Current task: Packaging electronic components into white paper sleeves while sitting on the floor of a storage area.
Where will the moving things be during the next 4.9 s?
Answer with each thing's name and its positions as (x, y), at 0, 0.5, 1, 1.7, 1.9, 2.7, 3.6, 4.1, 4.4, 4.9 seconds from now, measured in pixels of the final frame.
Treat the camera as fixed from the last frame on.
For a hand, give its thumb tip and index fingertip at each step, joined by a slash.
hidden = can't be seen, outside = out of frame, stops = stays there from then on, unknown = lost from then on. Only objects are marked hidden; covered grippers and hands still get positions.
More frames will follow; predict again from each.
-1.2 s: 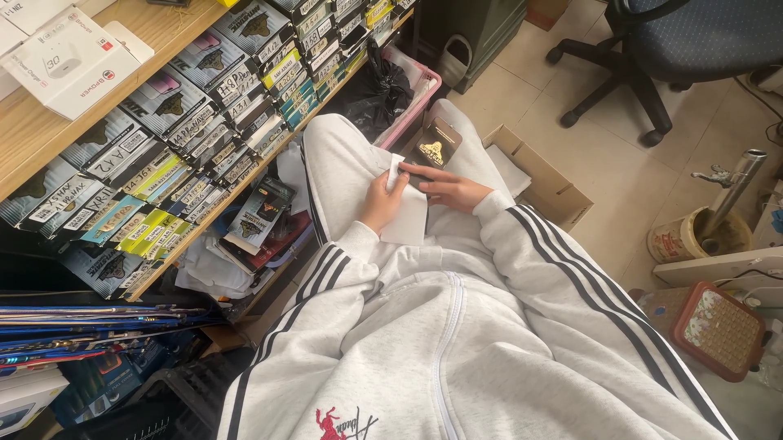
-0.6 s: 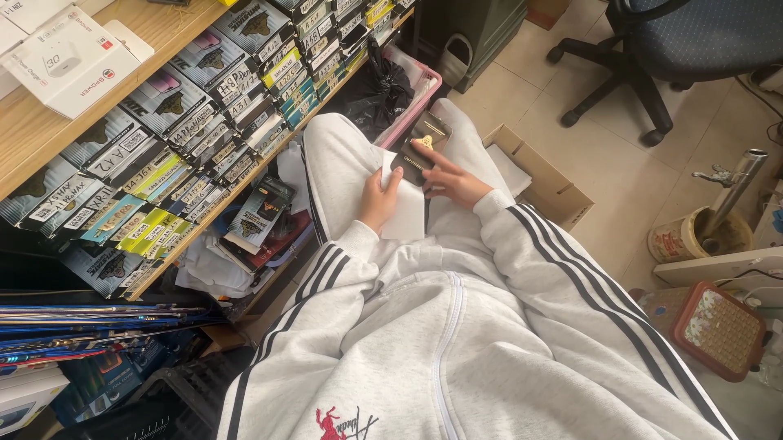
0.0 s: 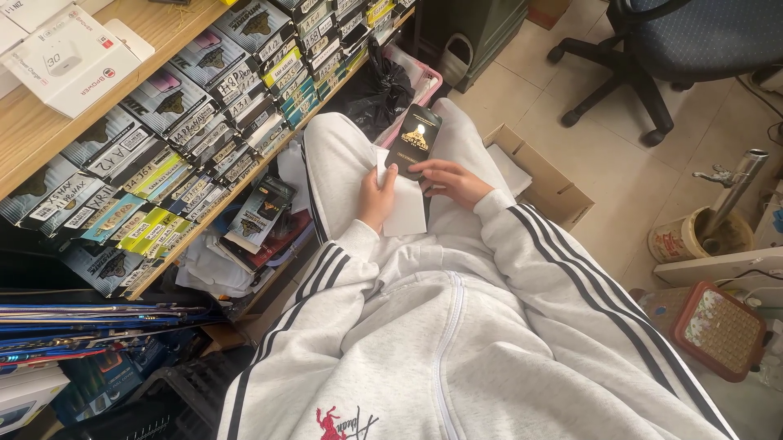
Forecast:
white paper sleeve: (403, 197) (407, 203) (407, 203) (407, 200) (410, 201) (411, 200) (418, 198) (418, 198) stops
black screen protector with gold logo: (414, 142) (430, 156) (431, 157) (444, 141) (460, 130) (436, 140) (438, 150) (433, 156) (427, 161) hidden
left hand: (397, 164)/(400, 174) (412, 170)/(413, 184) (411, 171)/(411, 184) (407, 165)/(409, 186) (413, 170)/(413, 184) (416, 170)/(414, 189) (418, 182)/(421, 189) (417, 181)/(421, 186) (414, 180)/(419, 187) (410, 177)/(416, 185)
right hand: (427, 171)/(412, 167) (435, 151)/(438, 122) (437, 148)/(433, 125) (447, 141)/(443, 146) (461, 129)/(461, 142) (439, 149)/(432, 149) (452, 146)/(456, 122) (447, 148)/(448, 125) (446, 150)/(441, 131) (439, 156)/(430, 144)

